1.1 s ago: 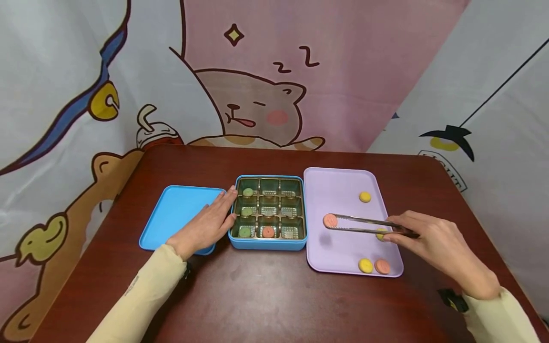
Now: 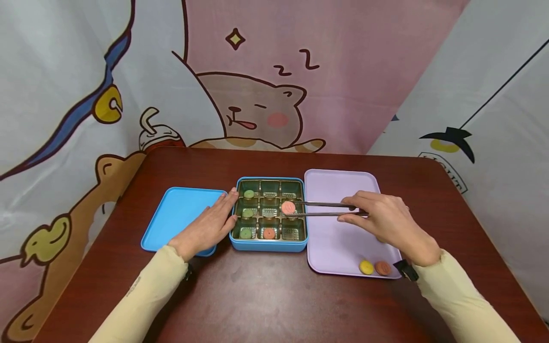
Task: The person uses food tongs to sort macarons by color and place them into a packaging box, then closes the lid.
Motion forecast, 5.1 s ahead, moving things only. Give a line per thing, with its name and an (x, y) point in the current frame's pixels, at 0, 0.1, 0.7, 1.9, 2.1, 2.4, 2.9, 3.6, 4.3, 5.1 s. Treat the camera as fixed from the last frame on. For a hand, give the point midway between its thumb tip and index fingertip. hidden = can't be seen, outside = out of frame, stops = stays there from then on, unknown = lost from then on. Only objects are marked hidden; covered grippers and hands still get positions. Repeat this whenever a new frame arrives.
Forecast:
metal food tongs: (324, 209) (323, 208) (313, 206) (304, 204) (303, 204) (302, 204) (301, 204) (308, 203) (351, 210) (397, 237)
pink macaron: (288, 208) (287, 207) (277, 206) (272, 206) (270, 206) (270, 205) (269, 205) (269, 214) stops
right hand: (348, 215) (347, 215) (334, 210) (323, 208) (322, 208) (321, 207) (321, 207) (332, 208) (374, 220) (419, 248)

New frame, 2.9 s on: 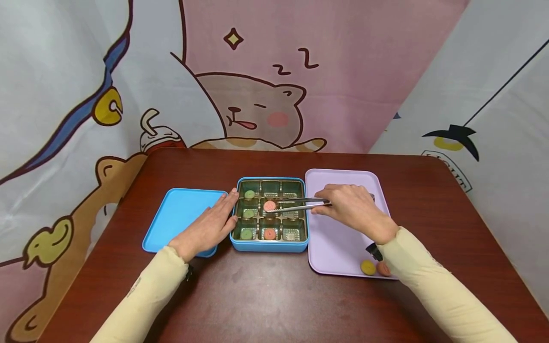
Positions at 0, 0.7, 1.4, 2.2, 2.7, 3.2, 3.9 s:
metal food tongs: (301, 204) (308, 204) (351, 210) (399, 237) (426, 254) (439, 267) (438, 274)
right hand: (321, 208) (333, 209) (375, 221) (421, 249) (448, 264) (460, 277) (464, 281)

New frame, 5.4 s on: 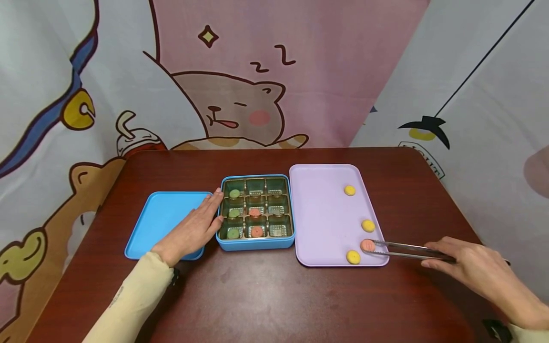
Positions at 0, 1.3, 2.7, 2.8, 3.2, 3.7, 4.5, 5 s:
metal food tongs: (413, 251) (388, 229) (346, 203) (342, 201) (330, 195) (313, 191) (296, 186) (289, 184)
pink macaron: (368, 246) (345, 222) (306, 200) (303, 199) (290, 194) (275, 191) (261, 187) (257, 186)
right hand: (432, 261) (409, 238) (366, 211) (363, 209) (350, 201) (335, 196) (316, 188) (308, 185)

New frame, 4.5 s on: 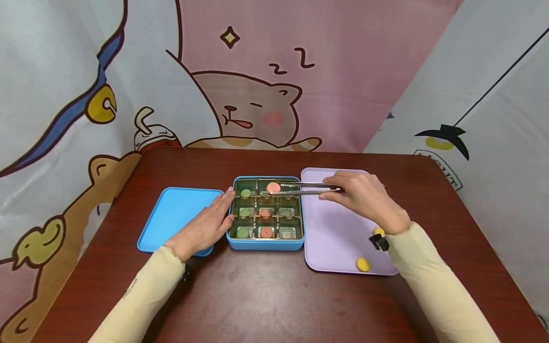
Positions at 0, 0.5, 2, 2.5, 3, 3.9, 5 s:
metal food tongs: (309, 189) (301, 186) (320, 184) (365, 198) (390, 208) stops
right hand: (329, 192) (321, 189) (340, 190) (388, 210) (410, 218) (418, 218) (415, 222)

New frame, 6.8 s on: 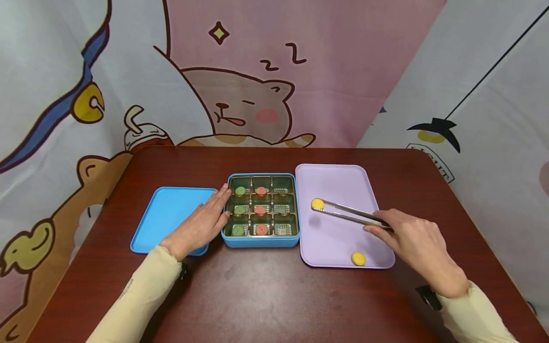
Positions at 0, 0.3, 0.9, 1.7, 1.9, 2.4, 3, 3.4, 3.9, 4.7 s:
metal food tongs: (354, 215) (342, 221) (329, 227) (324, 228) (322, 227) (338, 221) (384, 220) (406, 232) (416, 241) (412, 247)
yellow macaron: (317, 204) (305, 212) (290, 222) (285, 224) (286, 231) stops
right hand: (378, 227) (366, 232) (351, 235) (345, 235) (345, 234) (360, 230) (408, 234) (429, 245) (439, 255) (439, 261)

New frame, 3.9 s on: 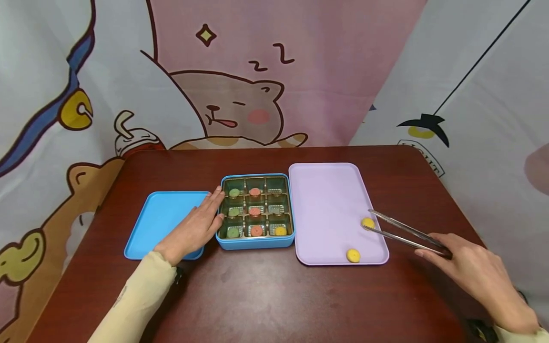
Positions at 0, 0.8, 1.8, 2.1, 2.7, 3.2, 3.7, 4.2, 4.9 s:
metal food tongs: (408, 235) (405, 241) (404, 240) (404, 240) (394, 234) (376, 226) (359, 220) (344, 212) (320, 205)
yellow macaron: (367, 224) (367, 224) (366, 226) (365, 227) (353, 221) (336, 215) (319, 211) (305, 206) (283, 204)
right hand: (431, 248) (432, 255) (429, 254) (428, 254) (418, 247) (399, 237) (381, 230) (366, 222) (341, 211)

